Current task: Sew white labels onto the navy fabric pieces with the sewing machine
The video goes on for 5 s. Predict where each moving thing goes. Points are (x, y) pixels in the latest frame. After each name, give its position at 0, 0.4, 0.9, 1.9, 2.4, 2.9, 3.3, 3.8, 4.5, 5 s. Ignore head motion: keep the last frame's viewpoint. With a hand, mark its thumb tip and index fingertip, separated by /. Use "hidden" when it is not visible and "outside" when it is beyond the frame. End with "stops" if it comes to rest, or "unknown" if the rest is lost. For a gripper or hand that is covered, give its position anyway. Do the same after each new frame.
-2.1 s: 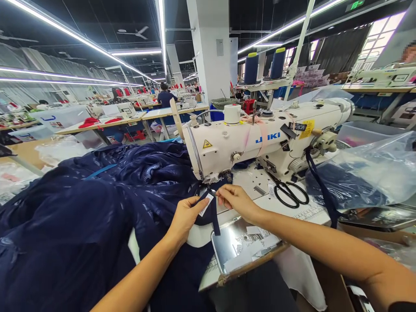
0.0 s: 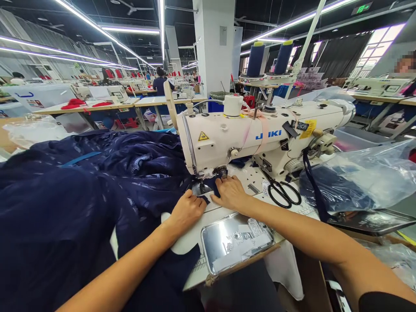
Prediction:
left hand: (201, 202)/(199, 208) (198, 203)/(197, 209) (197, 203)/(195, 210) (200, 203)/(203, 201) (199, 207)/(197, 208) (203, 204)/(204, 207) (203, 201)/(204, 205) (206, 196)/(206, 200) (194, 198)/(200, 192) (198, 196)/(201, 190)
right hand: (213, 194)/(219, 186) (221, 194)/(217, 193) (207, 198)/(210, 196) (208, 194)/(209, 199) (212, 204)/(207, 203) (216, 194)/(206, 192) (216, 191)/(204, 190) (215, 189)/(204, 188) (212, 193)/(207, 188) (209, 196)/(204, 193)

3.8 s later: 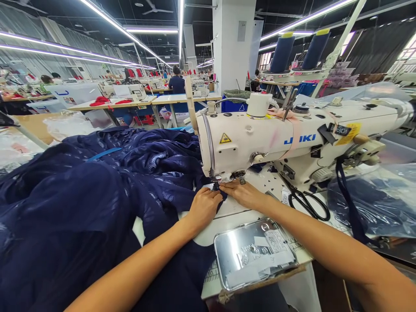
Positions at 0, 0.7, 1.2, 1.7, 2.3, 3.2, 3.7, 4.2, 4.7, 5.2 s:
navy fabric piece: (162, 212) (164, 210) (161, 207) (166, 206) (164, 204) (162, 202) (160, 200) (162, 198) (163, 197) (161, 194)
left hand: (220, 199)/(220, 203) (208, 200)/(214, 194) (212, 199)/(215, 192) (217, 196)/(215, 198) (212, 200)/(218, 199) (205, 199)/(217, 196) (206, 193)/(215, 190) (206, 193)/(211, 184) (206, 190)/(211, 183) (208, 187)/(211, 183)
right hand: (229, 192)/(218, 190) (226, 196)/(221, 190) (223, 199)/(218, 195) (226, 197)/(219, 198) (226, 199)/(220, 198) (222, 203)/(218, 195) (222, 204)/(218, 188) (224, 202)/(227, 194) (222, 203)/(227, 198) (218, 204)/(223, 195)

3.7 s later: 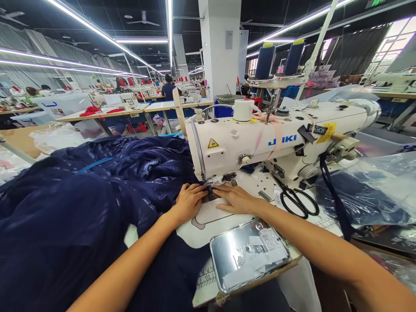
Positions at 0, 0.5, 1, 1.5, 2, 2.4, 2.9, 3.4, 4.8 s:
navy fabric piece: (153, 208) (155, 206) (156, 204) (154, 202) (159, 201) (172, 193) (172, 193) hidden hidden
navy fabric piece: hidden (176, 273) (176, 273) (176, 273) (176, 273) (171, 282) (183, 205) (180, 215) (159, 226)
left hand: (201, 198)/(209, 194) (200, 197)/(205, 188) (201, 195)/(206, 187) (203, 192)/(205, 187) (200, 197)/(202, 195) (182, 249)/(186, 250) (215, 198)/(217, 199) (217, 205)/(210, 213) (218, 204)/(216, 210)
right hand: (217, 207)/(212, 192) (219, 206)/(221, 197) (217, 206)/(222, 201) (213, 207)/(218, 198) (223, 196)/(223, 191) (224, 196)/(222, 190) (255, 215)/(257, 219) (266, 228)/(269, 234) (238, 196)/(230, 191)

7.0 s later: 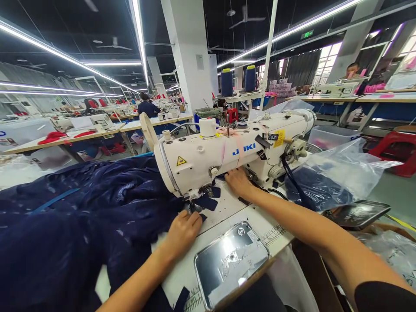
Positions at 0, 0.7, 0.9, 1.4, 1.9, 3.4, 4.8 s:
navy fabric piece: (133, 247) (130, 270) (132, 270) (131, 265) (132, 266) (137, 254) (133, 242)
left hand: (197, 219)/(197, 225) (189, 234)/(189, 240) (189, 233)/(189, 241) (190, 233)/(193, 233) (193, 231)/(193, 237) (195, 223)/(199, 225) (171, 219)/(181, 213)
right hand: (230, 178)/(228, 180) (207, 217)/(208, 218) (197, 228)/(200, 224) (200, 219)/(203, 224) (203, 226)/(201, 227) (208, 212)/(198, 211) (203, 222)/(197, 216)

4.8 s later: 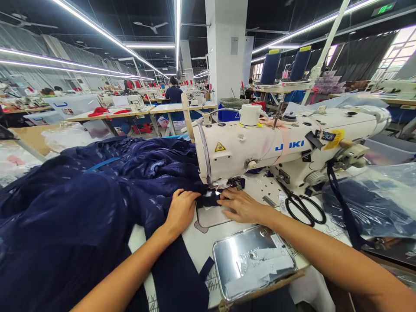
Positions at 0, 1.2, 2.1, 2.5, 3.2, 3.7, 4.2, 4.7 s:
navy fabric piece: (159, 212) (160, 211) (159, 210) (160, 209) (160, 206) (160, 205) (161, 205) (162, 198)
left hand: (193, 200)/(203, 196) (203, 201)/(208, 204) (203, 210)/(216, 206) (202, 208)/(215, 203) (206, 200)/(207, 200) (203, 196)/(209, 189) (203, 196)/(209, 190) (205, 191)/(208, 188)
right hand: (223, 210)/(218, 203) (224, 208)/(219, 207) (224, 210)/(218, 207) (221, 211)/(217, 205) (219, 205)/(217, 192) (226, 206)/(225, 203) (220, 211)/(222, 206) (218, 212)/(219, 204)

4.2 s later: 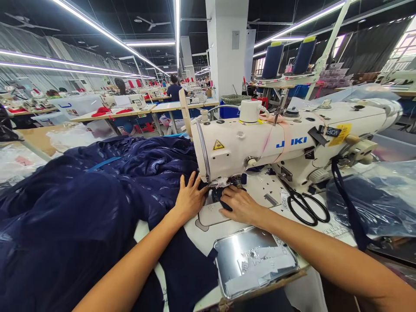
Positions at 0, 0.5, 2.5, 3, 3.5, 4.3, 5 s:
navy fabric piece: (161, 204) (162, 197) (161, 174) (164, 180) stops
navy fabric piece: (187, 269) (187, 269) hidden (168, 251) (200, 256) (157, 238) (151, 249)
right hand: (220, 209)/(223, 205) (219, 211)/(220, 202) (147, 192)/(159, 183) (171, 224)/(171, 207) (261, 204)/(259, 203) (251, 203)/(249, 208) (219, 205)/(217, 202)

